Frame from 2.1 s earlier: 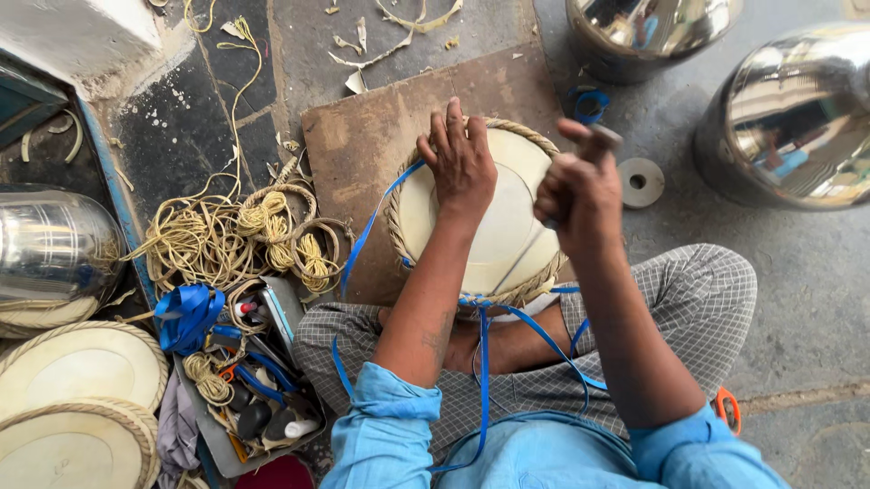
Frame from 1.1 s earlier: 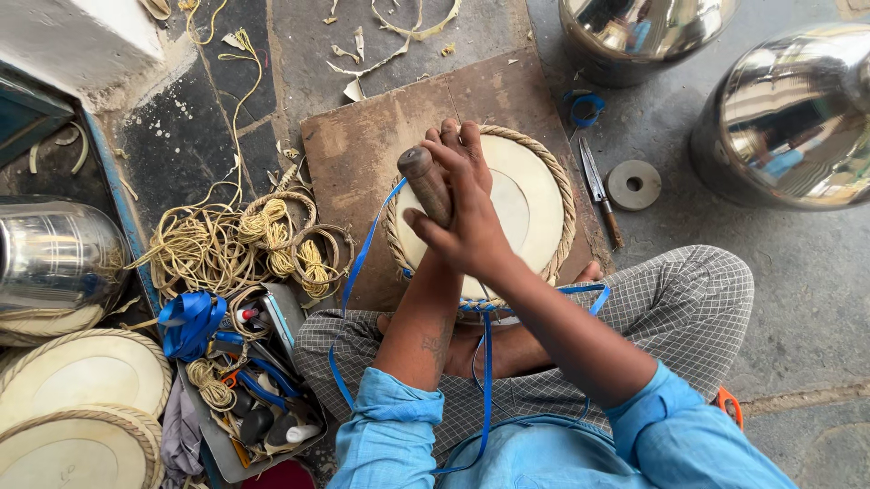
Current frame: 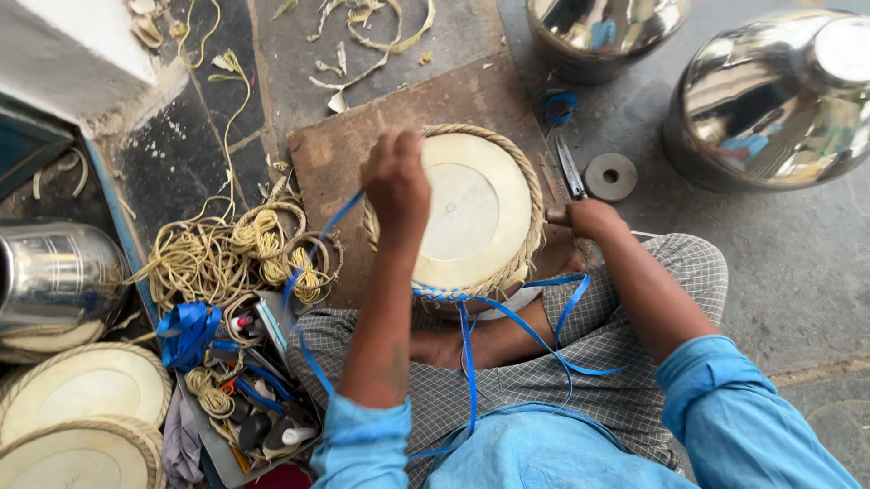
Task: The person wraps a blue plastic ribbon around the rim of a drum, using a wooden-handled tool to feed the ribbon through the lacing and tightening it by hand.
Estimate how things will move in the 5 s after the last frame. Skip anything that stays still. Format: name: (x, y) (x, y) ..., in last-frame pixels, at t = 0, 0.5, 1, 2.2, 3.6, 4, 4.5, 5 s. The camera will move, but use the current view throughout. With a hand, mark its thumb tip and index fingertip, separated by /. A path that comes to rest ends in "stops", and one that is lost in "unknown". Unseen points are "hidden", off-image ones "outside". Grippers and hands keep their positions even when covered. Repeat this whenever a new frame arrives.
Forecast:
wooden-handled awl: (564, 217) (556, 233) stops
blue plastic ribbon: (313, 251) (301, 433) (314, 365) (311, 350) (288, 392) (305, 376) (330, 363) (496, 266)
left hand: (409, 148)/(415, 139) (386, 329)/(393, 321) (437, 320)/(443, 312) (433, 321)/(438, 316) (452, 296)/(455, 289) (458, 287)/(456, 285) (463, 300)/(459, 293) (458, 302)/(455, 298)
right hand: (566, 227)/(571, 218) (544, 154)/(543, 129) unknown

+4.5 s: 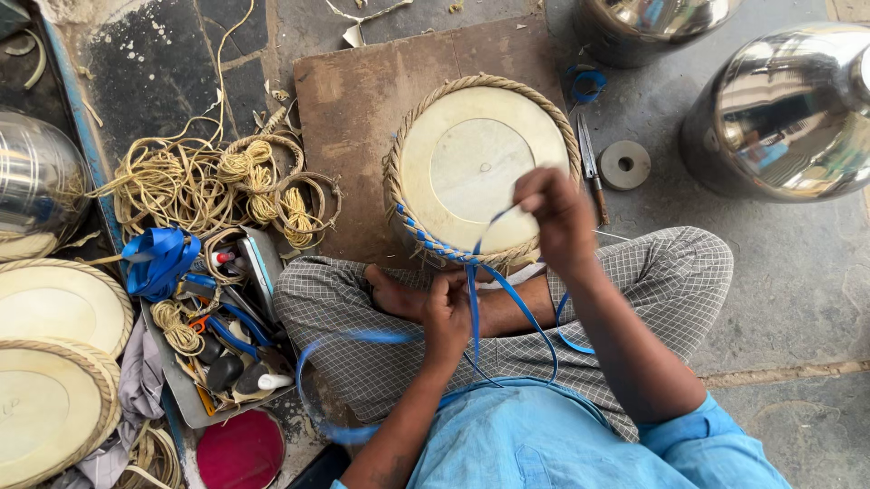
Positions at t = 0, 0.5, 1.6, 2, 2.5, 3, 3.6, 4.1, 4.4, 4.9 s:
blue plastic ribbon: (333, 338) (519, 258) (591, 340) (553, 339) (590, 321) (555, 198) (542, 212) (625, 229) (548, 338) (603, 240)
left hand: (473, 286)/(470, 278) (468, 287)/(464, 282) (479, 305)/(469, 296) (478, 303)/(467, 297) (485, 306)/(471, 300) (479, 302)/(467, 305) (479, 306)/(473, 306) (484, 287)/(481, 286) (475, 282)/(475, 285) (476, 285)/(471, 284)
right hand: (518, 202)/(517, 205) (504, 234)/(492, 232) (653, 99)/(614, 109) outside/(654, 468) (531, 241)/(500, 208) (639, 150)/(606, 153) (489, 250)/(496, 224) (504, 247)/(509, 246) (481, 267)/(473, 249) (506, 238)/(502, 235)

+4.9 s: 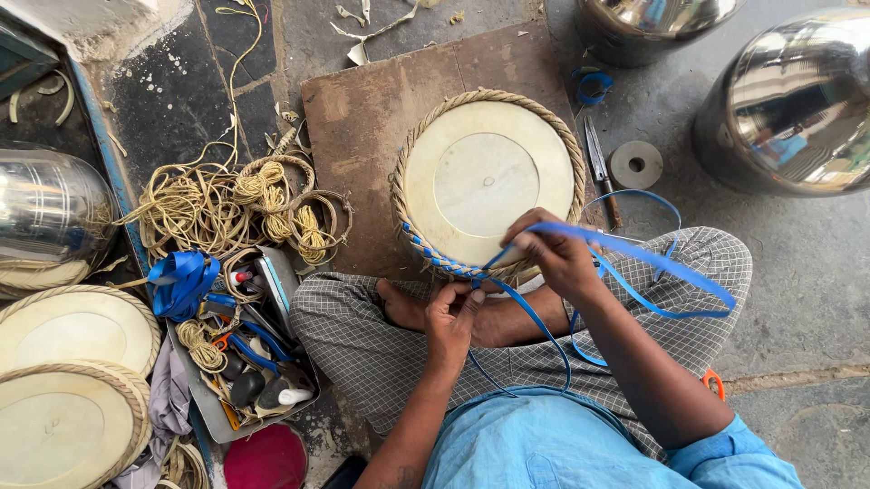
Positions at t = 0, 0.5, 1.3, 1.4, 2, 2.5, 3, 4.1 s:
wooden-handled awl: (596, 235) (596, 235) (596, 235) (596, 235) (596, 235) (596, 235) hidden (634, 197)
blue plastic ribbon: (612, 243) (630, 224) (554, 304) (560, 301) (561, 231) (503, 216) (556, 197) (534, 214)
left hand: (483, 291)/(479, 290) (480, 288)/(472, 286) (479, 279)/(470, 270) (480, 280)/(470, 270) (481, 285)/(472, 274) (485, 291)/(475, 277) (482, 287)/(474, 275) (496, 252)/(483, 246)
right hand: (511, 243)/(507, 240) (517, 249)/(513, 252) (482, 266)/(491, 258) (486, 269)/(493, 257) (498, 223)/(505, 221) (572, 53)/(584, 76) (553, 225)/(558, 204) (635, 217)/(615, 146)

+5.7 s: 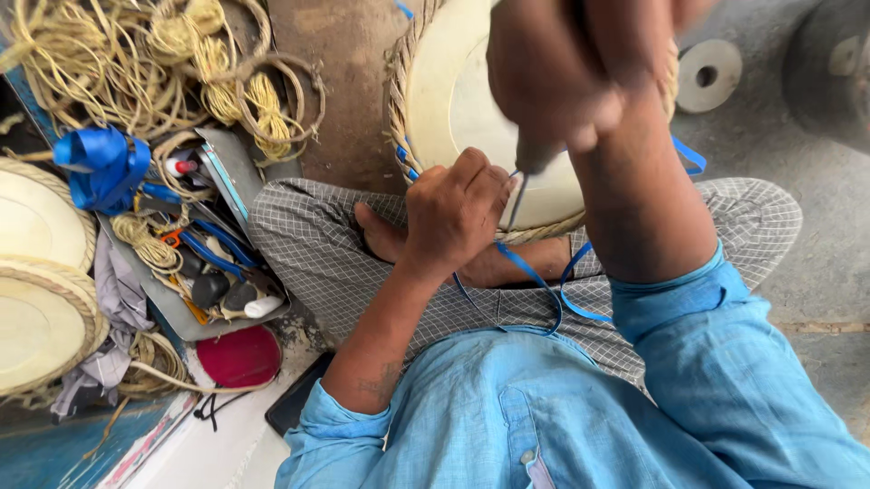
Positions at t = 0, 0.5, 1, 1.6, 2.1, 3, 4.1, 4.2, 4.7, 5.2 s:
blue plastic ribbon: (537, 276) (523, 281) (630, 112) (498, 323) (506, 280) (446, 316) (442, 323) (438, 314) stops
left hand: (513, 186)/(499, 183) (520, 182)/(497, 182) (526, 186)/(506, 190) (484, 258)/(472, 242) (470, 268)/(465, 277) (467, 333)/(478, 326) (483, 328)/(496, 317) (470, 331)/(485, 318) (486, 323)/(498, 313) (463, 326)/(468, 326)

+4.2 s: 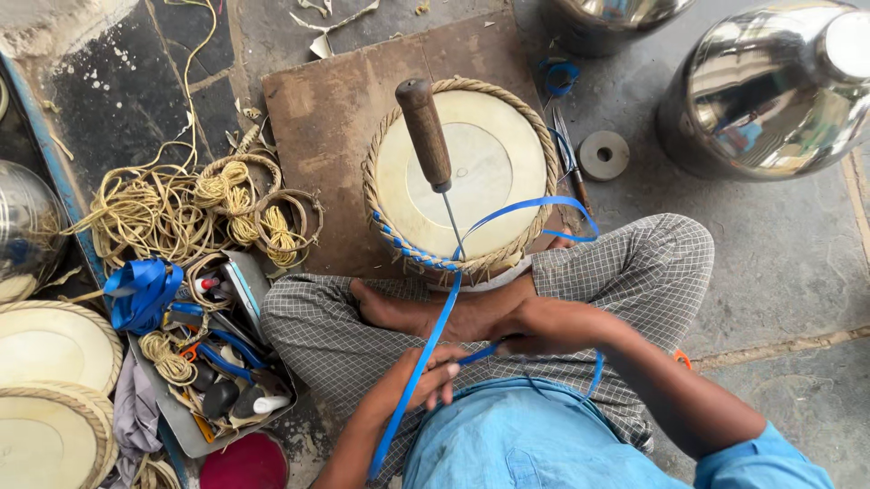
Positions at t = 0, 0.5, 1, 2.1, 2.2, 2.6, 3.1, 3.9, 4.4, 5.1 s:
wooden-handled awl: (434, 160) (434, 160) (434, 160) (434, 160) (434, 160) (434, 160) (471, 132) (529, 118) (447, 109) (555, 366)
blue plastic ribbon: (424, 356) (428, 353) (427, 351) (431, 366) (437, 367) (433, 362) (403, 348) (340, 191) (445, 325) (412, 309)
left hand: (457, 368)/(470, 360) (469, 357)/(481, 353) (449, 365)/(456, 370) (471, 330)/(475, 327) (470, 329)/(473, 328) (393, 292)/(397, 291) (438, 204)/(437, 192) (463, 92)/(457, 63) (471, 120)/(463, 82) (367, 143)/(374, 130)
right hand: (504, 354)/(494, 345) (492, 340)/(494, 332) (504, 337)/(507, 327) (484, 323)/(488, 315) (482, 323)/(496, 311) (493, 257)/(501, 253) (442, 109)/(460, 44) (505, 113)/(525, 58) (455, 96)/(454, 103) (532, 380)/(514, 351)

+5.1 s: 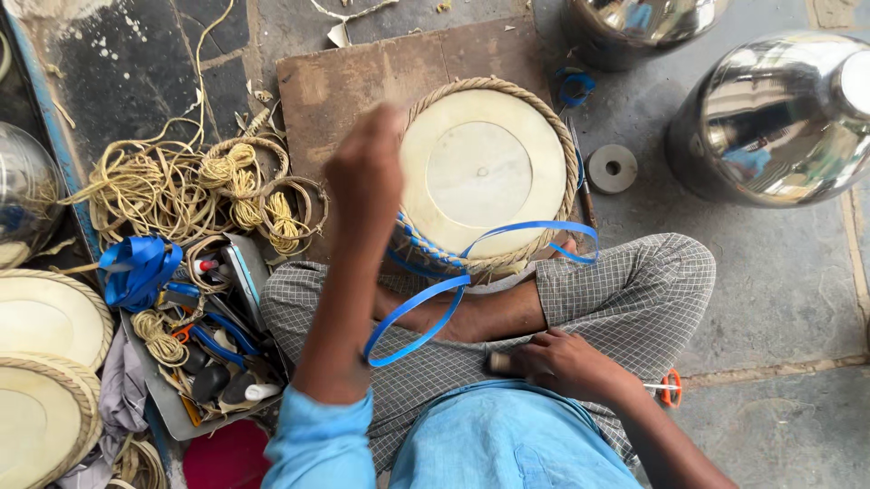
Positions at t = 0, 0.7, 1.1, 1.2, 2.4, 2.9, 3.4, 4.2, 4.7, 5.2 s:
wooden-handled awl: (551, 369) (526, 373) stops
blue plastic ribbon: (415, 302) (303, 331) (382, 356) (388, 344) (396, 329) (359, 257) (363, 293) (462, 287) (416, 320) (439, 323)
left hand: (384, 128)/(392, 116) (138, 314)/(130, 300) (330, 287)/(344, 266) (375, 291)/(390, 272) (463, 254)/(450, 255) (455, 267)/(458, 262) (470, 283)/(465, 274) (461, 329)/(459, 309) outside/(351, 480) (377, 450)/(441, 418)
right hand: (525, 381)/(510, 351) (473, 316)/(464, 302) (484, 371)/(460, 357) (478, 336)/(462, 322) (442, 352)/(445, 339) (477, 246)/(481, 237) (474, 261)/(476, 247) (483, 258)/(492, 220) (475, 236)/(493, 213) (487, 227)/(510, 203)

